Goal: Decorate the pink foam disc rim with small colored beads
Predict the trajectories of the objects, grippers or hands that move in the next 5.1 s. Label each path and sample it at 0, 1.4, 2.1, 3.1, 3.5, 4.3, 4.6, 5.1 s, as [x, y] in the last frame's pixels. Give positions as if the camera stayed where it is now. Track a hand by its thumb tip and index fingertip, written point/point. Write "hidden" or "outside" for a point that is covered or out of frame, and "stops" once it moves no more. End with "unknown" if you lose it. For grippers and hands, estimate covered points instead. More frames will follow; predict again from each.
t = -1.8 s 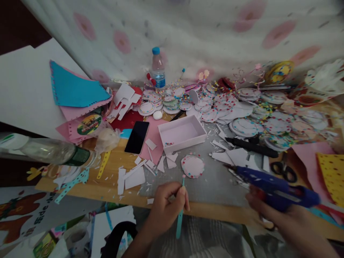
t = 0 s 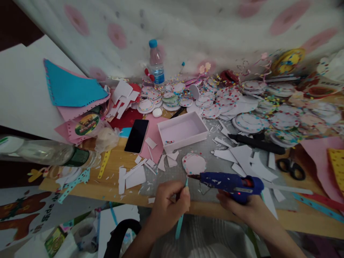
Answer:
teal tweezers: [182, 209] [159, 209] [215, 218] [220, 252] [247, 215] [227, 197] stops
blue hot glue gun: [231, 186] outside [286, 172] [285, 180] stops
left hand: [186, 188]/[183, 210] [171, 189]/[162, 209] [219, 189]/[217, 216] [212, 213]/[208, 237] [200, 198]/[203, 204] [198, 175]/[194, 178] stops
right hand: [219, 193]/[222, 202] outside [290, 184]/[292, 177] [220, 234]/[219, 253] [235, 203]/[246, 214] [219, 188]/[227, 197] [218, 188]/[226, 197] [217, 187]/[224, 195]

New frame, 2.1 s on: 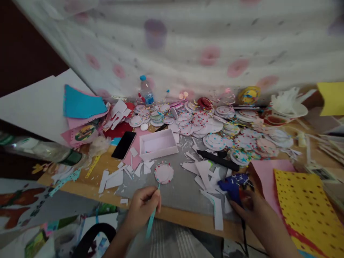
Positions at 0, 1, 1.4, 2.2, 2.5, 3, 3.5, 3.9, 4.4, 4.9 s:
teal tweezers: [153, 211] [154, 239] [180, 213] [174, 201] stops
blue hot glue gun: [234, 188] [233, 195] stops
left hand: [162, 191]/[158, 211] [156, 209]/[150, 228] [153, 199]/[158, 205] [159, 181]/[159, 184] stops
right hand: [234, 198]/[241, 193] [158, 226]/[152, 239] [175, 203]/[179, 212] [170, 193]/[174, 201] stops

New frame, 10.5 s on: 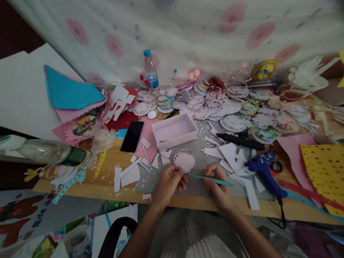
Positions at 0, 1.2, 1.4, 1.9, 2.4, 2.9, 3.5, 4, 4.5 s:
teal tweezers: [212, 179] [203, 158] [203, 159] [209, 160] [233, 147] [199, 159] [198, 161] [231, 156] [213, 132]
pink foam disc with beaded rim: [184, 161] [183, 159] [183, 159] [183, 161] [182, 160] [183, 160] [184, 168] stops
left hand: [186, 168]/[183, 174] [183, 164]/[180, 169] [183, 164]/[180, 170] [176, 161]/[181, 168] [181, 164]/[180, 170] [177, 160]/[182, 168] [179, 164]/[180, 172] [166, 165]/[169, 167] [167, 151]/[171, 150]
right hand: [205, 176]/[209, 177] [198, 160]/[197, 160] [198, 161]/[197, 161] [203, 162]/[201, 161] [225, 148]/[221, 143] [190, 160]/[193, 169] [192, 161]/[198, 173] [217, 152]/[211, 158] [203, 127]/[202, 135]

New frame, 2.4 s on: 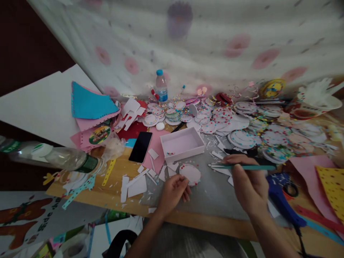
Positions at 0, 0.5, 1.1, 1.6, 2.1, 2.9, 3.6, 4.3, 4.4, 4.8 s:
teal tweezers: [243, 167] [207, 175] [207, 177] [241, 175] [222, 149] [194, 150] [190, 157] [208, 142] [219, 147] [246, 192]
pink foam disc with beaded rim: [190, 174] [190, 173] [191, 182] stops
left hand: [189, 178]/[188, 185] [185, 175]/[190, 182] [187, 178]/[188, 187] [174, 178]/[176, 180] [175, 164]/[179, 163] [172, 167]/[181, 164] [172, 168]/[182, 167] [171, 163]/[177, 160] [170, 161]/[176, 157] [175, 174]/[176, 165]
right hand: [234, 167]/[231, 163] [198, 175]/[201, 184] [200, 177]/[206, 189] [226, 170]/[219, 175] [212, 144]/[211, 151] [187, 150]/[189, 149] [186, 158]/[184, 158] [199, 141]/[201, 141] [208, 144]/[210, 144] [232, 185]/[233, 183]

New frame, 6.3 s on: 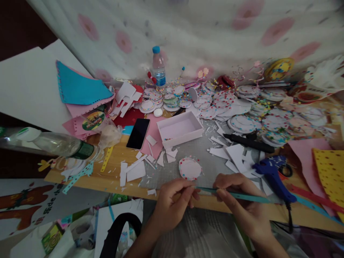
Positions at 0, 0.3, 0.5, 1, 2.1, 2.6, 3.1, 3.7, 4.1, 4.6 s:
teal tweezers: [234, 195] [242, 193] [243, 191] [198, 189] [184, 198] [181, 195] [177, 194] [172, 176] [171, 174] [166, 173]
blue hot glue gun: [271, 176] [271, 176] [271, 176] [271, 176] [269, 173] [282, 172] [298, 172] [228, 165] [227, 164] hidden
left hand: [192, 188]/[199, 193] [193, 184]/[196, 187] [192, 183]/[191, 179] [195, 178]/[201, 189] [188, 178]/[192, 192] [183, 179]/[185, 195] [180, 180]/[179, 193] [176, 175]/[177, 186] [176, 175]/[177, 186] [170, 175]/[171, 187]
right hand: [218, 189]/[220, 190] [226, 187]/[228, 187] [227, 184]/[229, 183] [205, 200]/[196, 199] [256, 173]/[262, 168] unknown

